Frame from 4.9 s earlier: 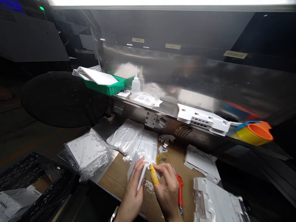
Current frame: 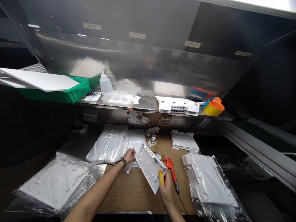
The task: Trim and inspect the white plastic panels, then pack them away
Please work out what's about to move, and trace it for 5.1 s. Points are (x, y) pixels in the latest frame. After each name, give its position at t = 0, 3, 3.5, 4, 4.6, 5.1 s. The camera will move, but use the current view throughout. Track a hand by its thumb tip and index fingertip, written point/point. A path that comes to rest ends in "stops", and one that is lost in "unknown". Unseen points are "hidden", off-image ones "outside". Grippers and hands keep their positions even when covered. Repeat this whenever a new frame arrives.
white plastic panel: (151, 166) hidden hidden (62, 181) stops
white plastic panel: hidden outside (195, 161) (168, 172) (170, 172) (177, 171)
right hand: (160, 172)/(160, 164) outside (237, 172)/(232, 163) (201, 171)/(202, 162) (196, 168)/(194, 159) (197, 168)/(195, 159)

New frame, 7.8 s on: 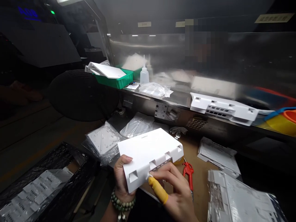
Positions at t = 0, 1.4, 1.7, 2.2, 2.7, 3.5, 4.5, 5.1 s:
white plastic panel: (150, 154) (154, 160) (158, 158) (164, 161) (170, 164) (162, 153) (149, 151) (141, 160)
small white wipe: (149, 176) (198, 157) (204, 161) (207, 162) (207, 166) (161, 172) (189, 168) (197, 150)
right hand: (153, 180)/(152, 177) (195, 161)/(192, 154) (205, 165)/(207, 159) (211, 163)/(204, 160) (209, 166)/(203, 165) (167, 176)/(163, 167) (201, 174)/(193, 167) (204, 157)/(198, 152)

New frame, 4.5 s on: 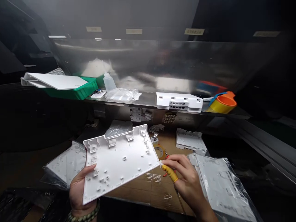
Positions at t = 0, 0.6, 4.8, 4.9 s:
white plastic panel: (120, 163) (119, 174) hidden (128, 196)
red air blow gun: (166, 172) (166, 172) hidden (171, 166)
small white wipe: (161, 164) (165, 145) hidden hidden
left hand: (97, 167)/(96, 158) (88, 174)/(94, 157) unknown
right hand: (172, 166)/(164, 162) (171, 150)/(166, 147) unknown

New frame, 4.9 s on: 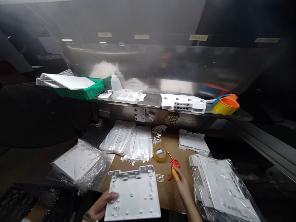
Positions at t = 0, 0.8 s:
white plastic panel: (133, 193) (195, 179)
left hand: (120, 195)/(124, 192) (142, 156)/(142, 152)
right hand: (173, 171)/(173, 169) (220, 190)/(214, 180)

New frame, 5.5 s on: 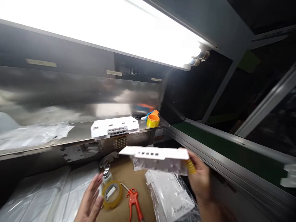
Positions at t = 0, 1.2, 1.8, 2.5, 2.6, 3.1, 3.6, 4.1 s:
white plastic panel: (155, 159) outside outside outside outside outside outside outside
right hand: (184, 160)/(182, 150) (102, 207)/(95, 197) (107, 213)/(104, 197) (124, 206)/(116, 195) (125, 209)/(117, 200) (126, 197)/(125, 185) (122, 210)/(119, 197) (115, 210)/(107, 201)

